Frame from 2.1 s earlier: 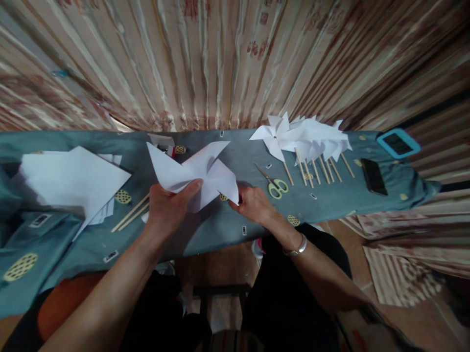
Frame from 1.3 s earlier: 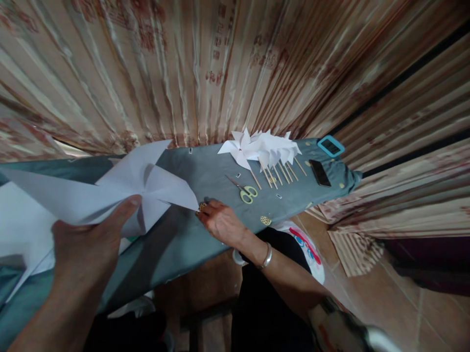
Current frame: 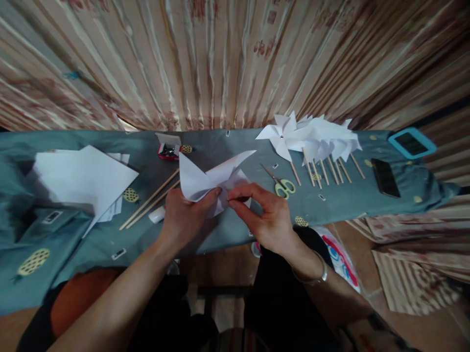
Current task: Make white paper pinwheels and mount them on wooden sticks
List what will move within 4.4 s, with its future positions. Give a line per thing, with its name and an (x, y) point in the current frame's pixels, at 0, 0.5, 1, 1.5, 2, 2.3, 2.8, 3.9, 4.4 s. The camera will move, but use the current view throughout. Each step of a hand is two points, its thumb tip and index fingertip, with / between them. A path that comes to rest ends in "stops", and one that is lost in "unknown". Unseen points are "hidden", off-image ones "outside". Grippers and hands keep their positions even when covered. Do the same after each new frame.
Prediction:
white paper pinwheel: (217, 183) (216, 186) (216, 186) (218, 187) (219, 189) (220, 189) (220, 190) stops
left hand: (216, 191)/(215, 188) (220, 193)/(217, 193) (221, 194)/(218, 193) (221, 196)/(218, 194) (223, 198)/(221, 196) (222, 199)/(222, 196) (222, 199)/(222, 195) (224, 202)/(222, 201) (226, 204)/(221, 197)

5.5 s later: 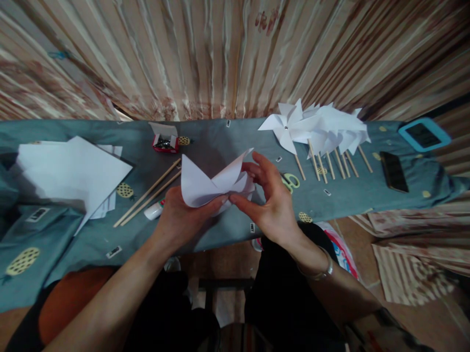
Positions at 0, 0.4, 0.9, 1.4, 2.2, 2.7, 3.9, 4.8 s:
right hand: (230, 198)/(250, 153) (228, 199)/(248, 154) (230, 199)/(243, 157) (229, 202)/(242, 157) (228, 198)/(245, 156) (228, 196)/(243, 156) (226, 195)/(236, 166) (224, 189)/(234, 171)

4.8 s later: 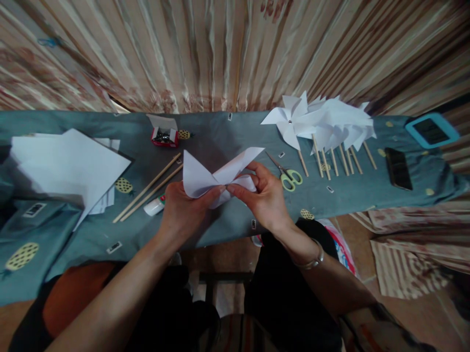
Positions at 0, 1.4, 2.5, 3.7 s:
white paper pinwheel: (222, 182) (223, 183) (247, 177) (246, 203)
wooden stick: (155, 190) (155, 190) (156, 185) (193, 191)
small metal thumbtack: (226, 186) (226, 188) (250, 178) hidden
left hand: (223, 188)/(216, 186) (225, 189)/(218, 184) (181, 168)/(182, 163) (207, 185)/(200, 177)
right hand: (225, 185)/(235, 166) (224, 190)/(235, 167) (250, 181)/(260, 164) (263, 205)/(272, 175)

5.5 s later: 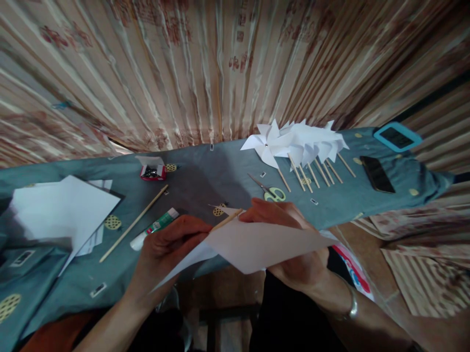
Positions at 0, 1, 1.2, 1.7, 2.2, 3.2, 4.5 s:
right hand: (250, 235)/(252, 198) (252, 244)/(248, 210) (250, 244)/(244, 212) (256, 245)/(241, 216) (258, 252)/(241, 215) (251, 253)/(237, 222) (249, 237)/(244, 207)

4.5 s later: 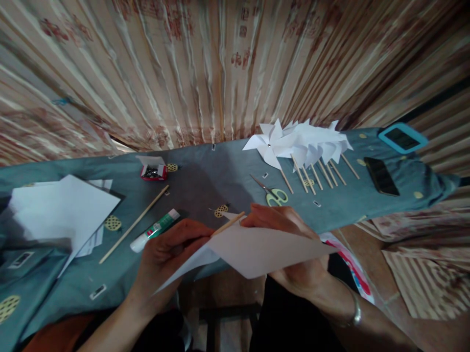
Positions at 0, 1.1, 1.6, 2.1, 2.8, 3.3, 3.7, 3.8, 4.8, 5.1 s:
white paper pinwheel: (246, 247) (248, 252) (248, 254) (246, 250) (246, 248) (244, 250) (242, 242) (238, 239) (235, 252) (224, 249)
wooden stick: (211, 236) (210, 237) (210, 236) (209, 236) (208, 234) (207, 234) (206, 233) (207, 233) (214, 309) (216, 329)
left hand: (211, 242)/(216, 240) (208, 237)/(213, 237) (197, 242)/(208, 239) (194, 245)/(209, 241) (187, 249)/(214, 234) (185, 253)/(204, 228) (185, 252)/(211, 226) (189, 251)/(210, 237) (230, 294)/(222, 282) (232, 298)/(224, 284)
right hand: (252, 243)/(248, 213) (255, 254)/(245, 219) (265, 253)/(247, 226) (252, 243)/(244, 221) (253, 249)/(246, 221) (258, 257)/(247, 224) (255, 237)/(243, 211) (257, 232)/(242, 210) (246, 244)/(232, 230) (231, 241)/(219, 231)

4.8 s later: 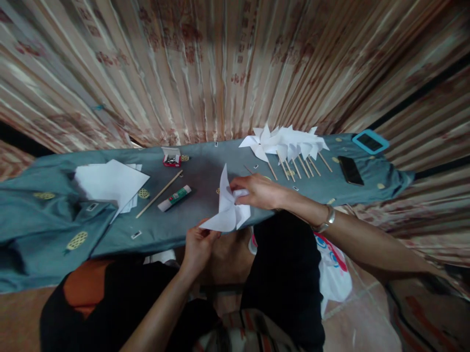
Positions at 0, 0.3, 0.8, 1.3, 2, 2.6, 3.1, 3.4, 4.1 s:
white paper pinwheel: (231, 205) (223, 209) (220, 206) stops
wooden stick: (216, 238) (217, 252) (217, 245) (215, 245) (218, 243) (218, 235) stops
left hand: (226, 228)/(221, 224) (228, 233)/(223, 230) (222, 233)/(221, 230) (219, 233)/(223, 231) (221, 232)/(226, 233) stops
right hand: (238, 200)/(229, 193) (228, 206)/(220, 200) (224, 204)/(218, 200) stops

